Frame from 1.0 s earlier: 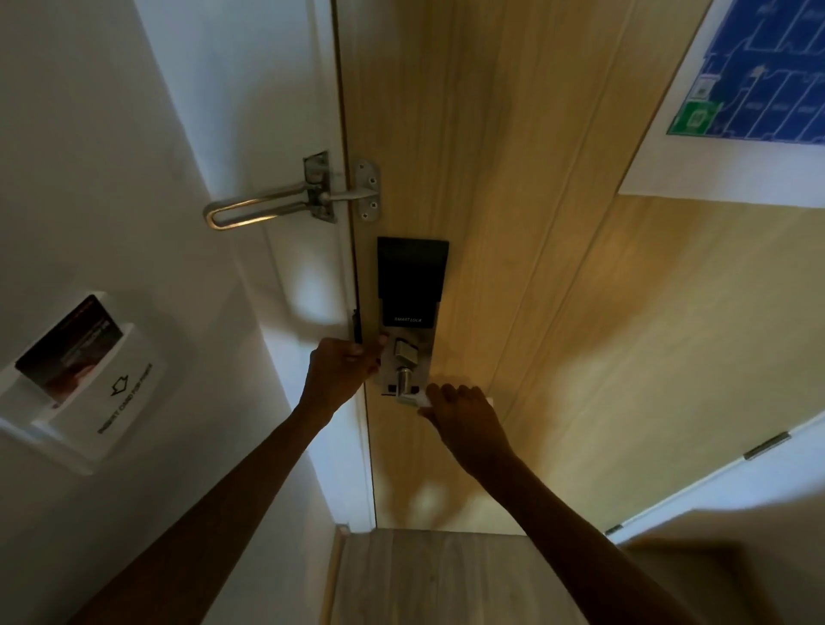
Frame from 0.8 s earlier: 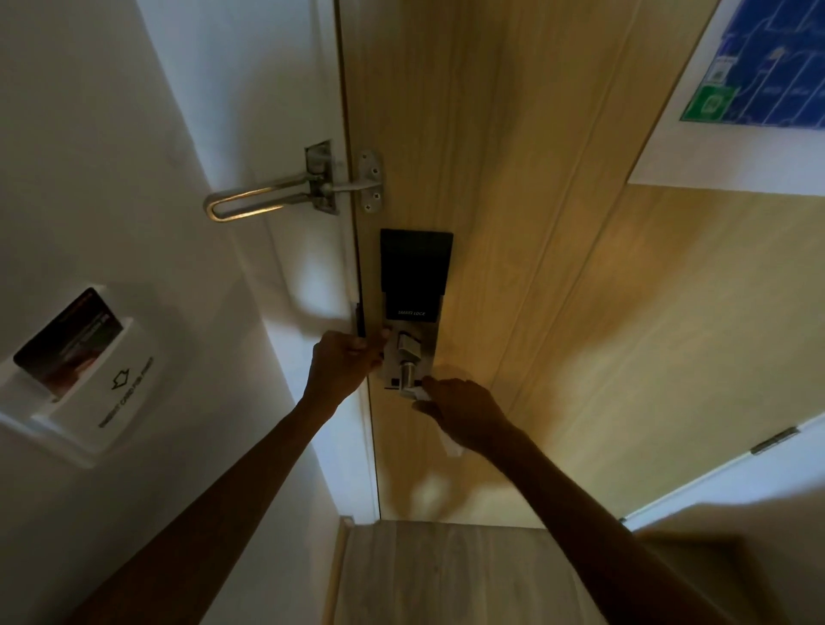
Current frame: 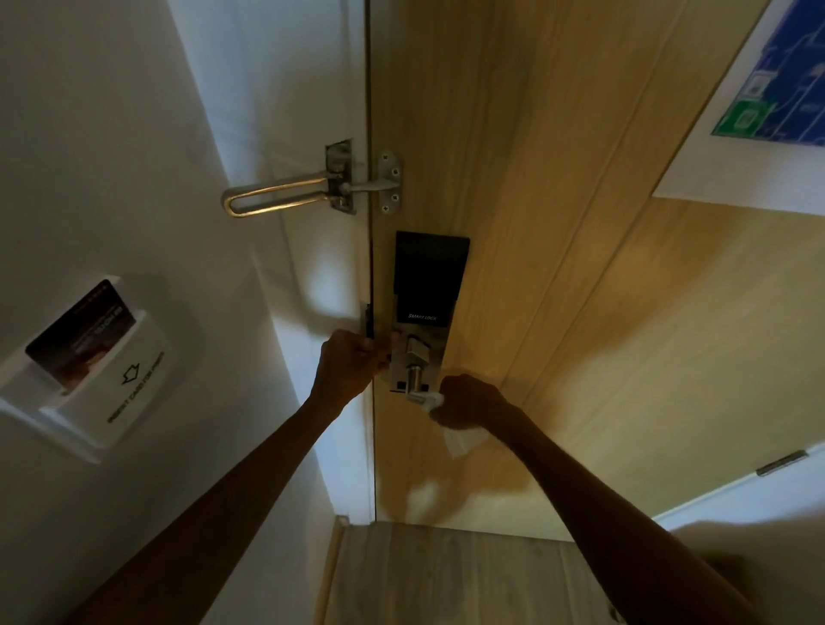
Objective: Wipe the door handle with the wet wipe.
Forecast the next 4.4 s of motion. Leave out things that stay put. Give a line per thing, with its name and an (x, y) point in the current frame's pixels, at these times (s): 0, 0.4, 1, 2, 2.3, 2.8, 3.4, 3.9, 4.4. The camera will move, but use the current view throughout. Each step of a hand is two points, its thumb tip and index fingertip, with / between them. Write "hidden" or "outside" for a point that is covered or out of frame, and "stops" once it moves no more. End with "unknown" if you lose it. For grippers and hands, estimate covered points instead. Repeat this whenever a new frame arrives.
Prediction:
white wet wipe: (458, 432) (435, 402) (434, 404) (465, 406) (477, 405) (445, 387) (427, 394) (419, 401) (491, 406)
right hand: (430, 410)/(444, 400) (431, 404)/(444, 403) (436, 403)/(452, 404) (466, 403)/(482, 410) (468, 406)/(484, 417) (443, 383)/(441, 376) (422, 387)/(417, 392) (421, 378)/(436, 413) (488, 402)/(479, 408)

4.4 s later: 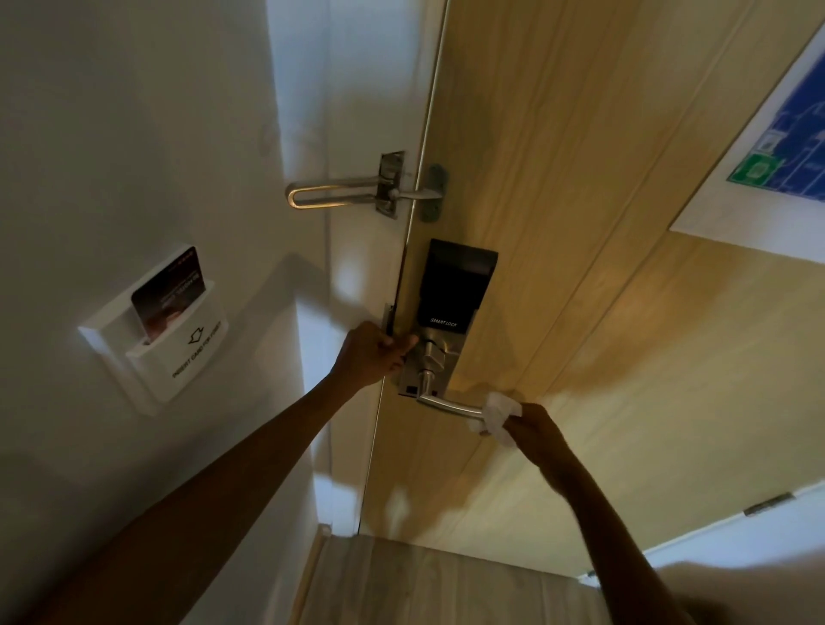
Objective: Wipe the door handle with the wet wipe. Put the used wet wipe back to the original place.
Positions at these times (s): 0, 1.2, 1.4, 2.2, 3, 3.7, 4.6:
white wet wipe: (498, 416) (496, 418) (499, 419) (436, 403) (495, 420) (640, 511) outside
left hand: (413, 338)/(399, 358) (412, 343)/(396, 370) (410, 344)/(400, 367) (409, 346)/(397, 368) (405, 360)/(404, 369) (468, 464)/(459, 456) outside
right hand: (496, 412)/(485, 418) (496, 414)/(492, 399) (500, 405)/(491, 413) (437, 409)/(432, 388) (501, 413)/(499, 403) (634, 499)/(628, 494) outside

